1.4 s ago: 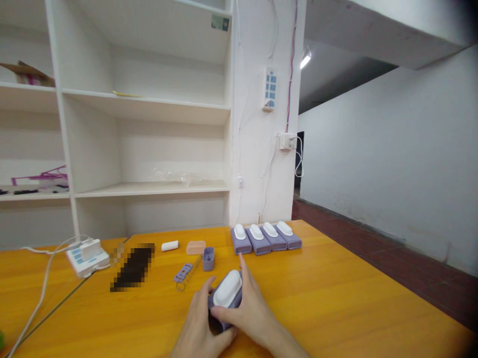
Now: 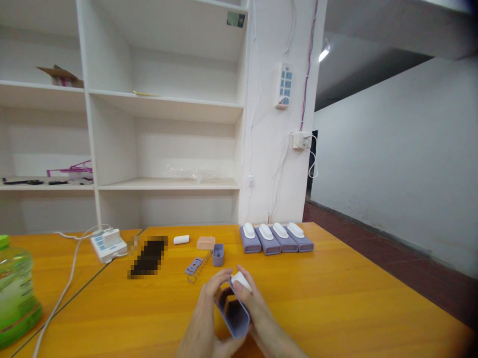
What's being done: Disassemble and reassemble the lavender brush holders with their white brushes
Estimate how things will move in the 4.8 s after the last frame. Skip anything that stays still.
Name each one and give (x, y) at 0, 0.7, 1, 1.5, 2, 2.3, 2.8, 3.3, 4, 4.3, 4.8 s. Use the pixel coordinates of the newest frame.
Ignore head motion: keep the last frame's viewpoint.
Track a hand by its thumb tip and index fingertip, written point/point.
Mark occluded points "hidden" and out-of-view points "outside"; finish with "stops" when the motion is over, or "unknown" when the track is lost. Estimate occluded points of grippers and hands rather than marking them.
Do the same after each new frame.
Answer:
lavender holder body: (233, 310) (237, 303) (237, 304) (236, 303) (245, 310) (240, 327) (251, 338) (246, 341) (243, 333) (244, 306) (244, 277)
white oval brush: (241, 281) (243, 283) (242, 284) (240, 283) (245, 296) (239, 314) (247, 322) (244, 324) (236, 301) (238, 288) (243, 295)
left hand: (238, 318)/(227, 277) (247, 330)/(233, 287) (243, 324)/(234, 290) (238, 320)/(232, 294) (244, 335)/(236, 308) outside/(238, 284) outside/(246, 287) outside/(243, 289) (240, 319)/(230, 276) (234, 295)/(227, 279) (235, 328)/(231, 273)
right hand: (238, 282)/(235, 268) (234, 296)/(246, 263) (233, 302)/(244, 266) (230, 299)/(241, 265) (247, 341)/(248, 260) outside/(241, 274) outside/(242, 287) outside/(244, 286) (253, 326)/(252, 274) (250, 338)/(256, 270) (273, 295)/(249, 278)

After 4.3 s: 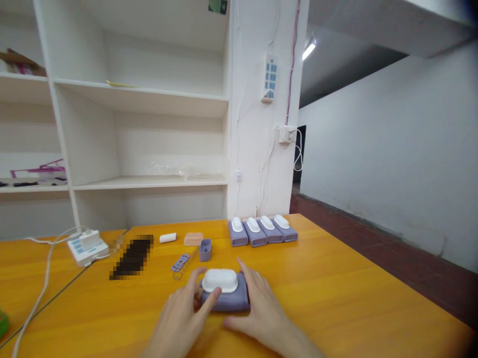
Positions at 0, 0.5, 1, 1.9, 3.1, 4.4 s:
lavender holder body: (226, 297) (226, 270) (220, 272) (231, 299) (233, 320) (235, 328)
white oval brush: (220, 280) (224, 287) (212, 289) (216, 293) (214, 314) (213, 321)
left hand: (215, 287)/(210, 273) (216, 319)/(214, 267) (225, 288)/(206, 266) (218, 306)/(217, 267) (218, 325)/(228, 287) (222, 326)/(226, 297)
right hand: (231, 327)/(239, 262) (254, 284)/(230, 270) (238, 292)/(217, 279) (233, 319)/(226, 274) (226, 355)/(226, 286) (228, 354)/(229, 291)

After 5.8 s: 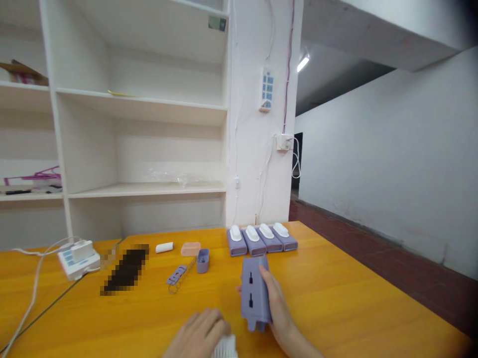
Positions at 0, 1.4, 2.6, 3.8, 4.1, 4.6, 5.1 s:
lavender holder body: (255, 291) (191, 275) (182, 273) stops
white oval brush: hidden (166, 273) (151, 291) stops
lavender holder with white brush: (237, 240) (237, 240) (235, 281) (235, 303) (233, 304) (248, 286) (249, 287)
clear plastic cap: hidden hidden hidden (214, 321) (215, 321) (168, 272) (161, 273)
white roller: hidden hidden hidden (216, 316) (219, 315) (231, 291) (231, 291)
lavender end cap: (202, 261) (199, 249) stops
right hand: (261, 267)/(250, 273) (237, 265)/(232, 249) (245, 302)/(241, 263) (233, 286)/(238, 282) (236, 283)/(241, 281) (248, 270)/(252, 271) (253, 262)/(253, 269)

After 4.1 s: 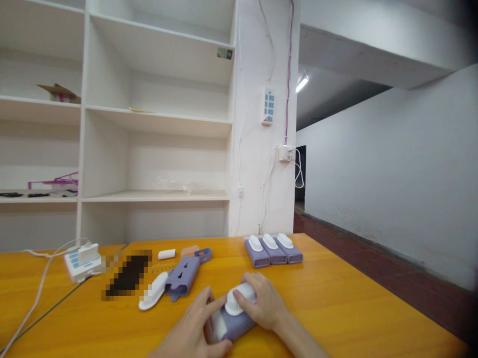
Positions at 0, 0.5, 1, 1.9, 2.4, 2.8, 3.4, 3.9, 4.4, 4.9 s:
lavender holder with white brush: (235, 312) (250, 295) (251, 296) (237, 317) (237, 316) (238, 316) (242, 312) (242, 309) (242, 307) (237, 311)
clear plastic cap: (215, 328) (171, 272) (163, 276) (157, 278) stops
white roller: (220, 325) (233, 300) (233, 301) (216, 328) (217, 329) (217, 330) (218, 328) (219, 328) (213, 340) (195, 312)
left hand: (219, 349)/(228, 298) (187, 282)/(185, 259) (173, 279)/(167, 271) outside/(220, 299) (212, 354)/(225, 310) (215, 355)/(226, 316) (219, 355)/(225, 309) outside/(228, 310) outside/(228, 311) (183, 329)/(205, 305)
right hand: (238, 291)/(243, 290) (250, 278)/(254, 280) (255, 270)/(256, 278) (243, 280)/(243, 294) (234, 294)/(236, 278) (233, 350)/(226, 286) (230, 344)/(227, 287) (229, 348)/(224, 290) (230, 328)/(228, 288) (235, 296)/(241, 281)

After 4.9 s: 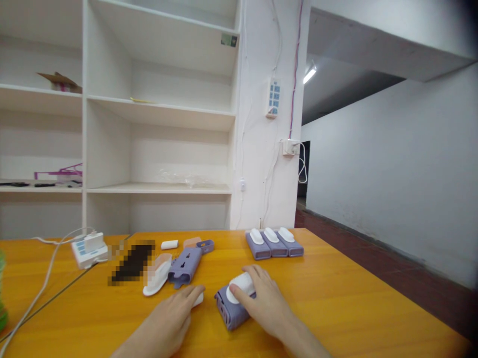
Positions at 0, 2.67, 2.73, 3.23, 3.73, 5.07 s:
lavender holder with white brush: (238, 299) (225, 300) (224, 301) (216, 306) (210, 298) (199, 288)
white roller: (197, 298) (163, 289) stops
lavender end cap: hidden (248, 298) (248, 298) (244, 299) (273, 269) (269, 297)
metal coil spring: hidden hidden hidden hidden (251, 276) (239, 308)
lavender slotted plate: hidden hidden hidden hidden (233, 292) (224, 320)
left hand: (185, 314)/(206, 293) (216, 325)/(207, 298) (215, 325)/(207, 298) (209, 331)/(215, 295) (205, 322)/(205, 293) (223, 341)/(233, 300)
right hand: (236, 285)/(242, 271) (249, 288)/(247, 299) (249, 289)/(248, 300) (241, 287)/(243, 301) (270, 258)/(273, 278) (234, 316)/(228, 316)

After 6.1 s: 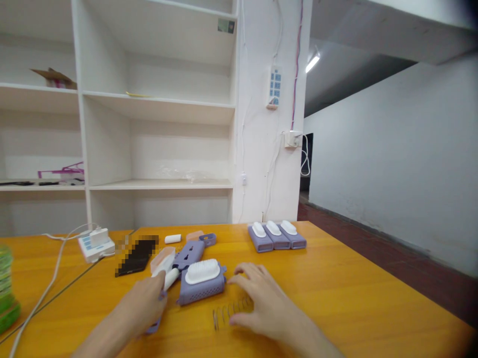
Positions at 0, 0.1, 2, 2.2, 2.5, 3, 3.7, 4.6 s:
lavender holder with white brush: (202, 280) (202, 280) (202, 280) (202, 280) (200, 280) (201, 276) (224, 284) (231, 295)
lavender end cap: (255, 294) (254, 294) (168, 337) (162, 327) (153, 311) (146, 306) (132, 311) (132, 311)
lavender slotted plate: (155, 324) (156, 323) (155, 311) stops
left hand: (166, 290)/(168, 290) (168, 277)/(171, 269) (149, 280)/(141, 290) (141, 283)/(138, 287) (141, 278)/(140, 277) (176, 309)/(191, 273) (206, 304)/(208, 266) (228, 333)/(219, 275)
right hand: (235, 333)/(229, 287) (248, 339)/(241, 279) (169, 354)/(165, 327) unknown

